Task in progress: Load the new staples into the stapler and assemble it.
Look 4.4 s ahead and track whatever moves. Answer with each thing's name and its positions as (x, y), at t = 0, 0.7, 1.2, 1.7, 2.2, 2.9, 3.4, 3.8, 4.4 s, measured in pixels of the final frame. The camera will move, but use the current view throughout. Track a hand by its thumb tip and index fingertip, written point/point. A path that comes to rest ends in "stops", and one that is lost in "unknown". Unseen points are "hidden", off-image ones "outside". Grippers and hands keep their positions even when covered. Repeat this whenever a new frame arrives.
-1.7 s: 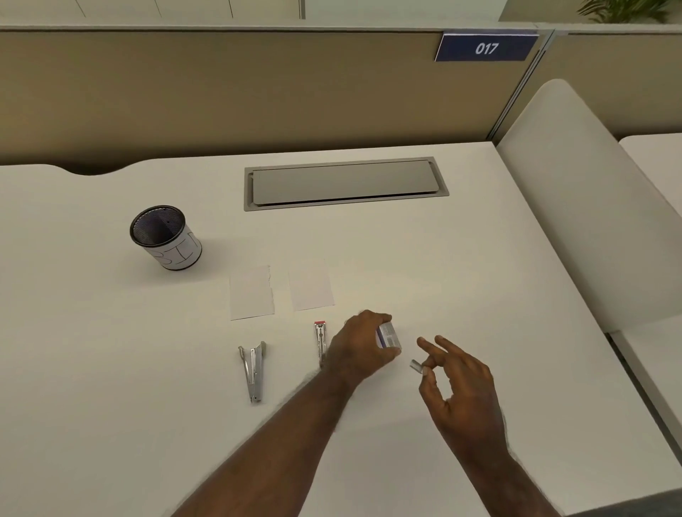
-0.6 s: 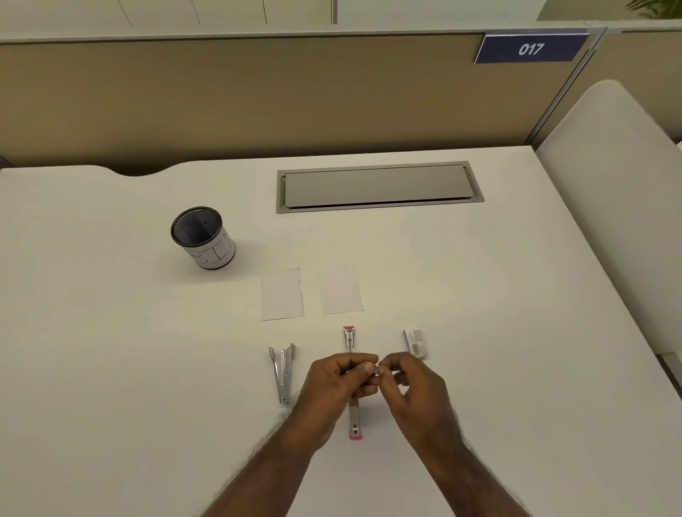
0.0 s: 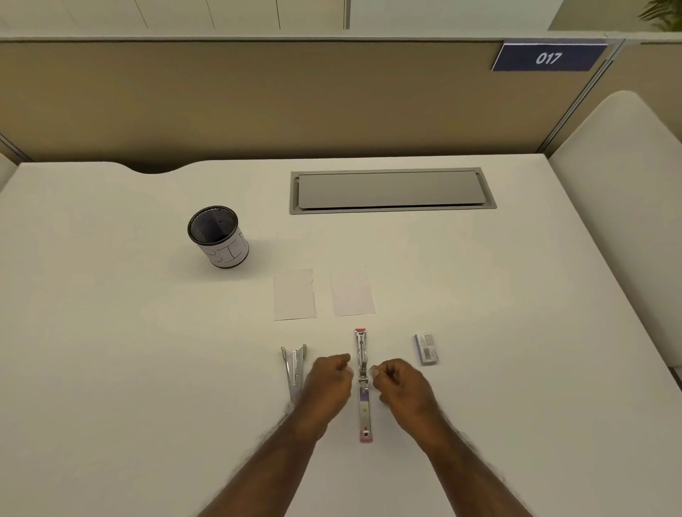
strip of staples: (374, 370) (382, 365) (388, 361) (380, 348) (391, 325) (398, 357) (401, 368) hidden hidden
pink and purple stapler: (363, 384) (360, 386) (357, 386) (366, 390) (382, 398) (393, 420) (394, 434) stops
left hand: (346, 371)/(360, 360) (354, 361)/(360, 364) (362, 362)/(368, 350) (370, 351)/(386, 338) (385, 356)/(400, 340) (397, 364)/(410, 353) (399, 372)/(414, 359) (403, 380)/(416, 367) (403, 377)/(417, 367)
right hand: (373, 371)/(374, 376) (372, 374)/(371, 380) (387, 366)/(389, 364) (384, 349)/(379, 340) (398, 327)/(392, 320) (396, 361)/(404, 364) (401, 369)/(408, 377) (406, 375)/(406, 370) (408, 373)/(403, 360)

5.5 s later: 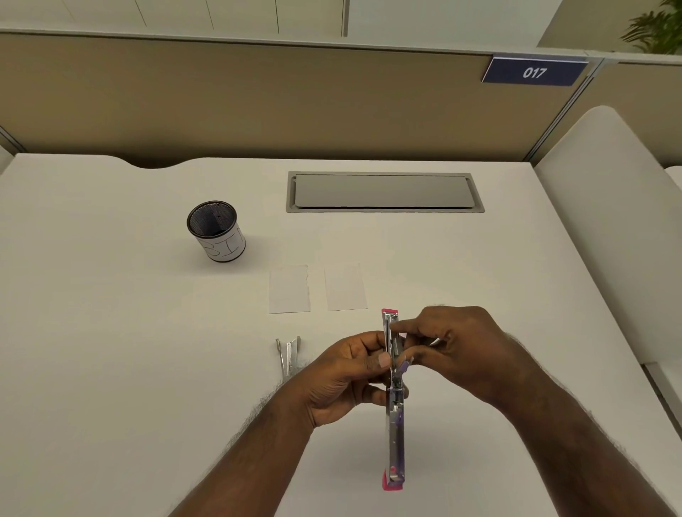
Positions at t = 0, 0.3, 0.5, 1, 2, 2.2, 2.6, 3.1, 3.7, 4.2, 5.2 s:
pink and purple stapler: (394, 397) (393, 390) (394, 390) (397, 390) (404, 403) (405, 407) (403, 404) (402, 387) (410, 392) (407, 393) (385, 350)
left hand: (396, 356)/(411, 343) (394, 350)/(409, 339) (395, 350)/(410, 340) (400, 352)/(414, 339) (409, 362)/(420, 348) (410, 366)/(420, 353) (404, 366)/(416, 350) (399, 348)/(408, 338) (406, 352)/(416, 345) (406, 352)/(417, 340) (375, 323)/(383, 312)
right hand: (399, 354)/(386, 327) (403, 351)/(392, 330) (402, 352)/(392, 332) (406, 354)/(403, 339) (405, 368)/(405, 338) (404, 373)/(406, 344) (404, 334)/(408, 330) (409, 353)/(410, 352) (410, 346)/(405, 346) (406, 352)/(401, 348) (386, 425)/(391, 381)

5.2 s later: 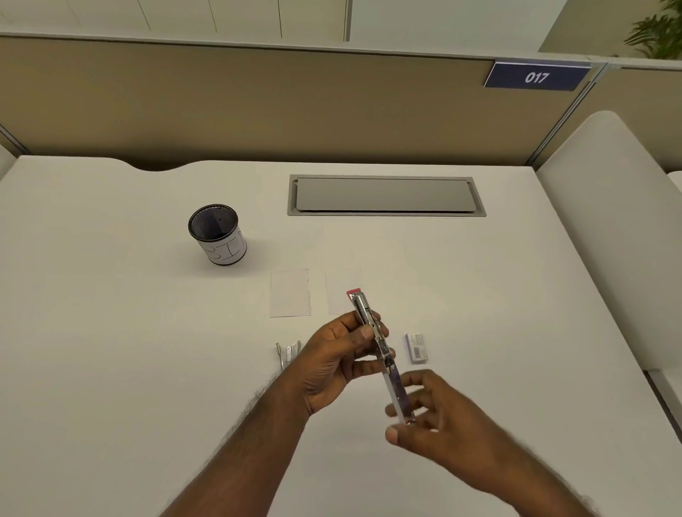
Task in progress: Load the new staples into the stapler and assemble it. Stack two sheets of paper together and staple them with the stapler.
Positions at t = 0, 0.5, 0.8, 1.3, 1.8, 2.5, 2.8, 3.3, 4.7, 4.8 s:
pink and purple stapler: (386, 357) (382, 355) (390, 355) (390, 366) (381, 370) (369, 373) (361, 365) (361, 365) (355, 371) (355, 371)
left hand: (375, 330)/(384, 318) (378, 339)/(388, 332) (388, 357)/(396, 330) (388, 371)/(397, 342) (379, 360)/(385, 345) (359, 360)/(372, 351) (352, 357)/(361, 351) (351, 363)/(347, 338) (321, 312)/(333, 290) (325, 299)/(333, 286)
right hand: (386, 433)/(392, 388) (411, 354)/(409, 340) (400, 348)/(387, 335) (398, 366)/(385, 349) (379, 363)/(375, 353) (358, 361)/(368, 357) (355, 365)/(361, 356) (354, 363)/(358, 355) (347, 302)/(346, 298) (348, 289)/(345, 287)

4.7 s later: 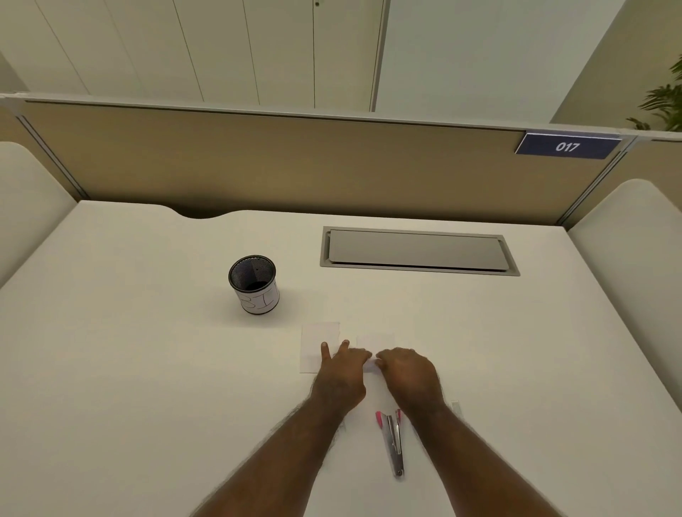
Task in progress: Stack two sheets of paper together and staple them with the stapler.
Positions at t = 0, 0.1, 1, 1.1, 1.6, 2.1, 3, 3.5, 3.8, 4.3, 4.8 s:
pink and purple stapler: (393, 442) (393, 442) (393, 442) (393, 442) (393, 442) (393, 442) (393, 442) (393, 442) (393, 442) (391, 434) (397, 414)
small white paper sheet: (374, 350) (372, 355) (381, 333) (370, 339) (370, 333) (373, 334) (368, 352) (371, 340) (362, 334) (355, 339) (350, 336)
left hand: (353, 371)/(366, 347) (358, 358)/(366, 343) (361, 332)/(365, 328) (358, 327)/(364, 323) (361, 323)/(367, 321) (363, 323)/(369, 314) (371, 315)/(370, 317) (360, 331)/(367, 329) (348, 327)/(352, 323) (342, 329)/(344, 321) (337, 325)/(341, 318)
right hand: (380, 362)/(378, 356) (383, 349)/(378, 345) (402, 321)/(403, 306) (394, 333)/(393, 308) (367, 358)/(369, 320) (394, 328)/(391, 329) (383, 342)/(383, 348) (392, 341)/(390, 341) (388, 423)/(412, 397) (384, 441)/(402, 416) (396, 421)/(388, 411)

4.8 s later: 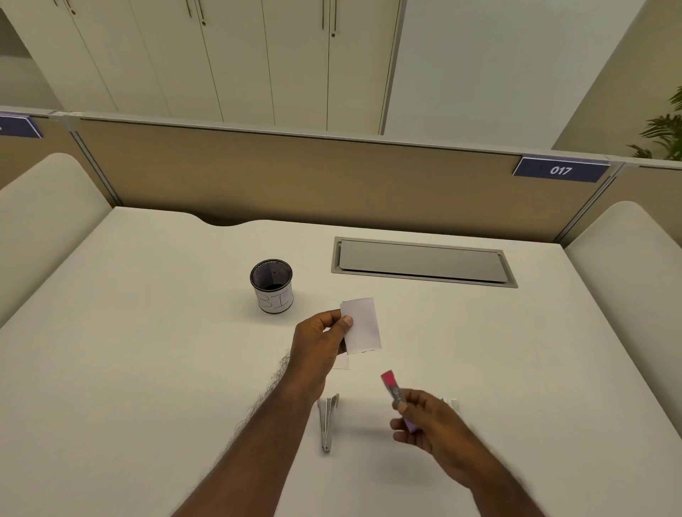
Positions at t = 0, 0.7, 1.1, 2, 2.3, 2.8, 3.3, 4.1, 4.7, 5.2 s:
pink and purple stapler: (400, 400) (414, 353) (406, 342) (391, 343) (392, 341) (422, 369) (398, 422) (388, 423) stops
small white paper sheet: (361, 325) (368, 325) (374, 331) (383, 342) (385, 341) (367, 334) (368, 325) (377, 245) (406, 140) (391, 124)
left hand: (348, 320)/(352, 313) (354, 317)/(360, 310) (362, 320)/(367, 313) (371, 328)/(376, 323) (371, 328)/(378, 323) (354, 324)/(361, 323) (350, 326)/(354, 323) (359, 250)/(363, 248) (398, 164)/(395, 138) (369, 122)/(387, 108)
right hand: (398, 409)/(392, 400) (405, 346)/(396, 345) (396, 337)/(393, 338) (383, 337)/(389, 348) (383, 336)/(387, 345) (399, 350)/(399, 357) (384, 401)/(397, 407) (404, 243)/(392, 238) (424, 163)/(425, 144) (433, 133)/(459, 84)

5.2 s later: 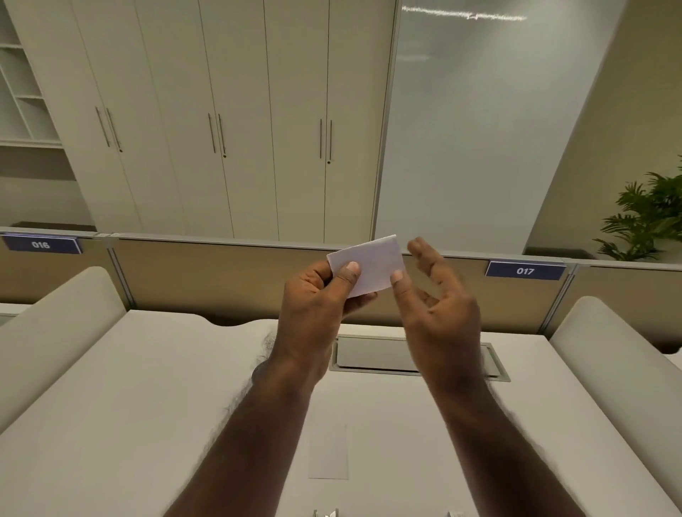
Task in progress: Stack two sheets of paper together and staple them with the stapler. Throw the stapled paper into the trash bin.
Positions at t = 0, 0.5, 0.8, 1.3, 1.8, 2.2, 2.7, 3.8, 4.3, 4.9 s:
small white paper sheet: (368, 267) (371, 267) (372, 269) (376, 277) (374, 273) (357, 288) (350, 320) (291, 366) (265, 378) (264, 386)
left hand: (353, 264)/(364, 257) (357, 260)/(365, 255) (365, 260)/(369, 255) (371, 269)/(375, 263) (357, 274)/(350, 267) (349, 290)/(356, 285) (335, 306)/(342, 303) (261, 444)/(253, 410) (265, 464)/(261, 437) (261, 462)/(258, 431)
right hand: (396, 273)/(410, 241) (394, 267)/(383, 265) (389, 268)/(380, 259) (384, 269)/(376, 265) (392, 277)/(387, 271) (352, 326)/(352, 297) (369, 322)/(361, 316) (307, 363)/(307, 361) (276, 369)/(276, 373) (272, 372)/(276, 377)

